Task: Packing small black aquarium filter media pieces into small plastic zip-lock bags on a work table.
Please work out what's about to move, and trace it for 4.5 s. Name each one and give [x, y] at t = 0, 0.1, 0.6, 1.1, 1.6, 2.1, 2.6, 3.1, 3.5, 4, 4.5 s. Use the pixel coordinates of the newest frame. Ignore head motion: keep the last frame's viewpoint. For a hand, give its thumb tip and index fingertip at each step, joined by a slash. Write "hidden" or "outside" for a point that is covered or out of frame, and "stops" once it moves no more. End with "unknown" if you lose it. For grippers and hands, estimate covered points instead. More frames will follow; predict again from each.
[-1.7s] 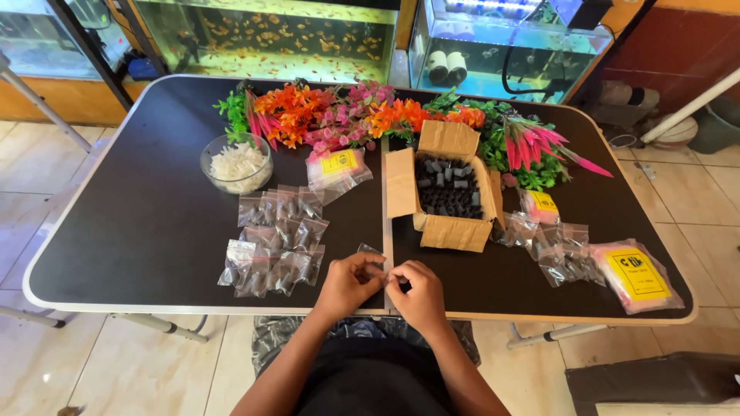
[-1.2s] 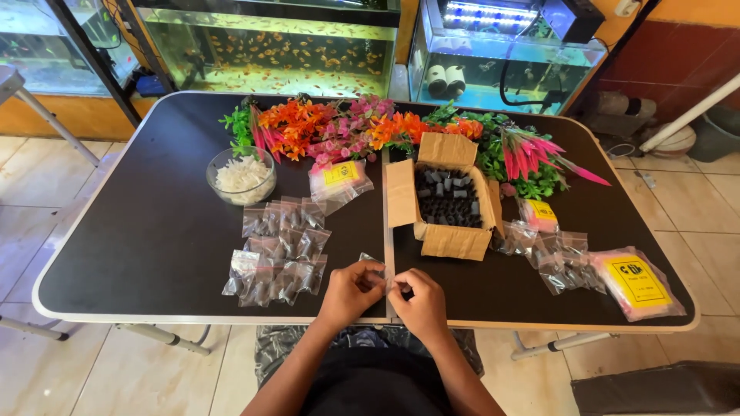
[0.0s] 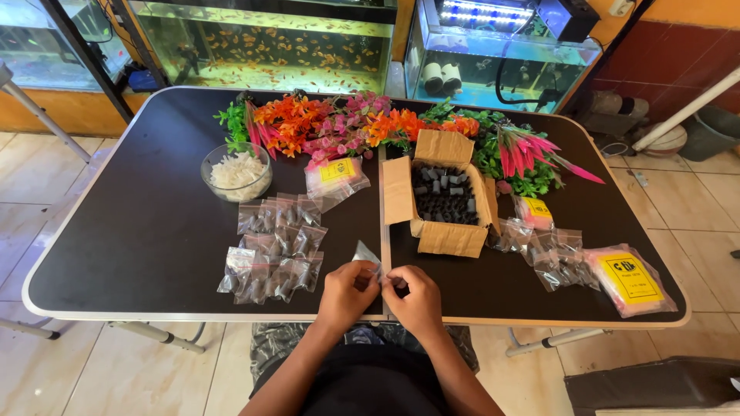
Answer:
small clear zip-lock bag: [367, 257] [371, 255] [367, 258] [368, 261] [367, 264] [368, 271] [374, 278] [365, 270] [361, 269] [363, 269] [374, 278]
left hand: [373, 280]/[375, 267] [374, 283]/[375, 269] [377, 282]/[377, 270] [377, 284]/[377, 269] [383, 284]/[381, 278] [379, 283]/[378, 275] [379, 286]/[380, 271] [377, 281]/[375, 270] [371, 279]/[374, 271] [388, 284]/[381, 269] [397, 302]/[382, 264]
right hand: [386, 282]/[388, 279] [380, 281]/[386, 277] [385, 278]/[383, 277] [388, 283]/[384, 276] [388, 281]/[383, 276] [384, 289]/[379, 276] [372, 285]/[373, 272] [386, 284]/[386, 276] [386, 286]/[373, 288] [379, 289]/[381, 295] [381, 292]/[374, 283]

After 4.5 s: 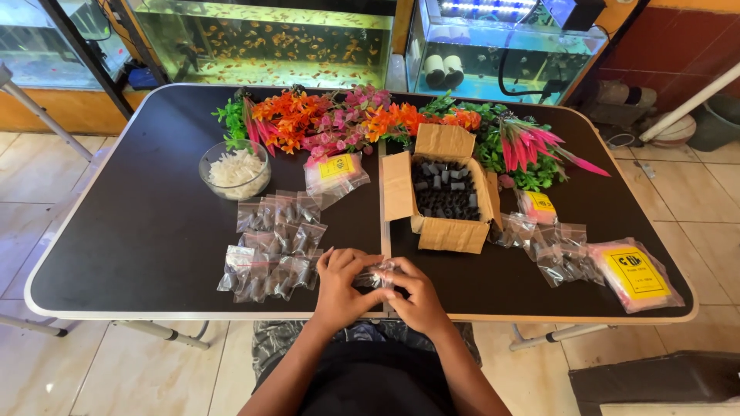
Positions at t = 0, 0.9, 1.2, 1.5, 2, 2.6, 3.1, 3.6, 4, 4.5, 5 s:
black cylindrical filter media piece: hidden hidden hidden hidden hidden [430, 162] [420, 208] [384, 277] [380, 279] [373, 282] [366, 282]
left hand: [398, 299]/[383, 261] [391, 299]/[388, 263] [392, 292]/[387, 266] [391, 289]/[386, 268] [391, 283]/[377, 257] [393, 286]/[378, 259] [395, 288]/[380, 256] [393, 290]/[382, 262] [388, 288]/[382, 266] stops
right hand: [382, 289]/[375, 280] [382, 291]/[379, 288] [377, 292]/[383, 300] [378, 291]/[373, 289] [447, 222]/[446, 223] [425, 163]/[430, 156] [420, 209]/[421, 205] [391, 273]/[394, 265] [388, 274]/[385, 275] [383, 278]/[380, 283] [390, 273]/[384, 276]

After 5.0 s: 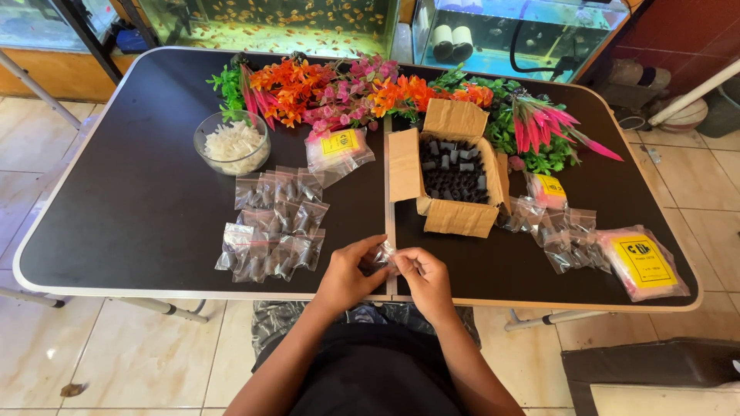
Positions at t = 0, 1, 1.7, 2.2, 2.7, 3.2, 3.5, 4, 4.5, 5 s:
small clear zip-lock bag: [380, 257] [380, 260] [383, 265] [382, 275] [383, 274] [383, 271] [378, 261] [383, 272] stops
black cylindrical filter media piece: [371, 263] [372, 268] [378, 279] [376, 282] [378, 280] [378, 279] [375, 272] [377, 281] stops
left hand: [389, 273]/[386, 239] [387, 286]/[389, 235] [390, 266]/[390, 237] [388, 258]/[393, 257] [389, 259]/[392, 257] [385, 254]/[389, 256] [373, 244]/[379, 246] [385, 255]/[388, 258] [380, 265]/[386, 262] [374, 255]/[384, 260]
right hand: [396, 256]/[390, 258] [397, 259]/[405, 248] [399, 259]/[408, 246] [383, 265]/[386, 260] [389, 263]/[390, 259] [396, 259]/[394, 258] [400, 255]/[398, 250] [391, 260]/[389, 260] [392, 266]/[390, 261] [394, 267]/[390, 259]

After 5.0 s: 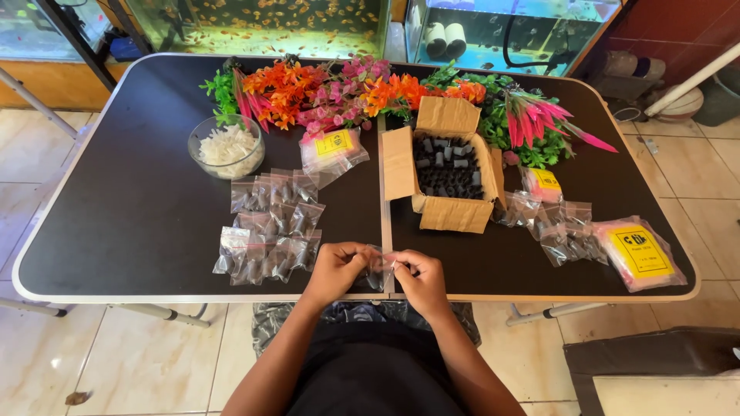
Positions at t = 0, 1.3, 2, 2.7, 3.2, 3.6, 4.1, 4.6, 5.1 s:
small clear zip-lock bag: [379, 267] [453, 242] [535, 240] stops
small clear zip-lock bag: [326, 177] [326, 177] [326, 177] [326, 177] [326, 177] [326, 177] [331, 172] [385, 237] [378, 235]
black cylindrical filter media piece: [373, 278] [449, 248] [534, 248] hidden hidden hidden hidden hidden hidden
left hand: [369, 253]/[379, 258] [365, 240]/[371, 231] [366, 241]/[371, 231] [367, 242]/[372, 231] [375, 247]/[377, 237] [366, 207]/[351, 197] [361, 200]/[338, 182] [388, 258]/[369, 216] [370, 237]/[373, 240]
right hand: [390, 264]/[385, 257] [448, 251]/[460, 239] [535, 254]/[558, 245] [518, 247]/[519, 245] [391, 254]/[393, 248] [393, 252]/[394, 245] [394, 253]/[395, 245] [396, 243]/[395, 242] [389, 231]/[390, 236]

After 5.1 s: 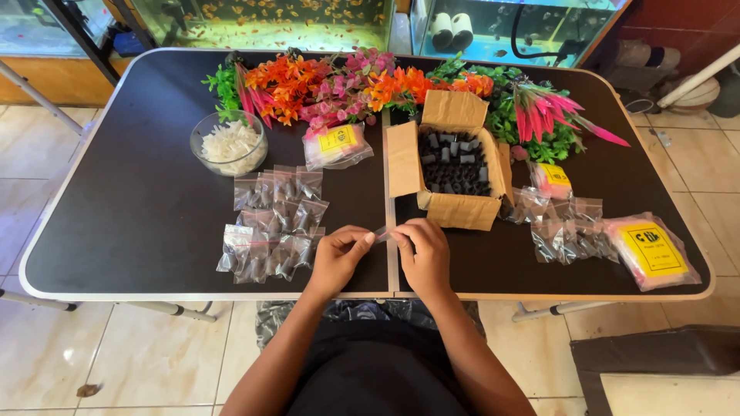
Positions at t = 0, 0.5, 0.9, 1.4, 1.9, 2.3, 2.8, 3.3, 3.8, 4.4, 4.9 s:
small clear zip-lock bag: [383, 235] [379, 225] [375, 225] [373, 225] [373, 233] [371, 230] [368, 230] [369, 230] [374, 227] [372, 226] [360, 225]
left hand: [374, 236]/[377, 239] [375, 245]/[376, 240] [381, 252]/[378, 247] [379, 249]/[380, 246] [377, 249]/[379, 248] [378, 250]/[379, 250] [377, 249]/[376, 251] [378, 250]/[377, 252] [372, 246]/[372, 249] stops
right hand: [394, 230]/[395, 235] [372, 248]/[385, 249] [382, 243]/[382, 249] [389, 246]/[385, 249] [385, 247]/[385, 247] [386, 249]/[386, 248] [385, 249]/[387, 249] [390, 248]/[392, 250] [394, 241]/[395, 246] [386, 251]/[374, 250] [390, 251]/[374, 239]

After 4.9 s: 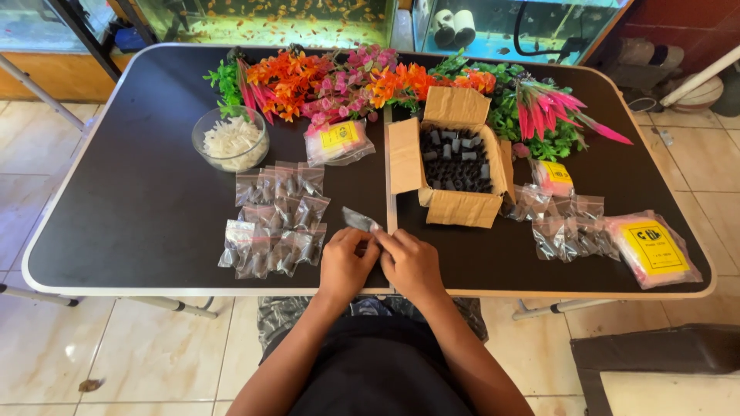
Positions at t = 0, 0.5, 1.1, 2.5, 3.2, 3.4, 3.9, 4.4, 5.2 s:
small clear zip-lock bag: [361, 221] [379, 225] [381, 242] [368, 241] [371, 245] [372, 243] [377, 248] [379, 250] [381, 242]
left hand: [371, 241]/[371, 241] [387, 254]/[385, 256] [362, 229]/[366, 225] [380, 253]/[366, 216] [384, 262]/[373, 219] [384, 261]/[371, 218] [392, 266]/[384, 227] [390, 264]/[384, 231] [381, 250]/[377, 229]
right hand: [390, 247]/[374, 235] [386, 254]/[383, 238] [373, 259]/[371, 245] [377, 261]/[374, 250] [381, 266]/[370, 237] [382, 265]/[371, 235] [391, 268]/[370, 239] [377, 270]/[371, 241] [374, 267]/[376, 254]

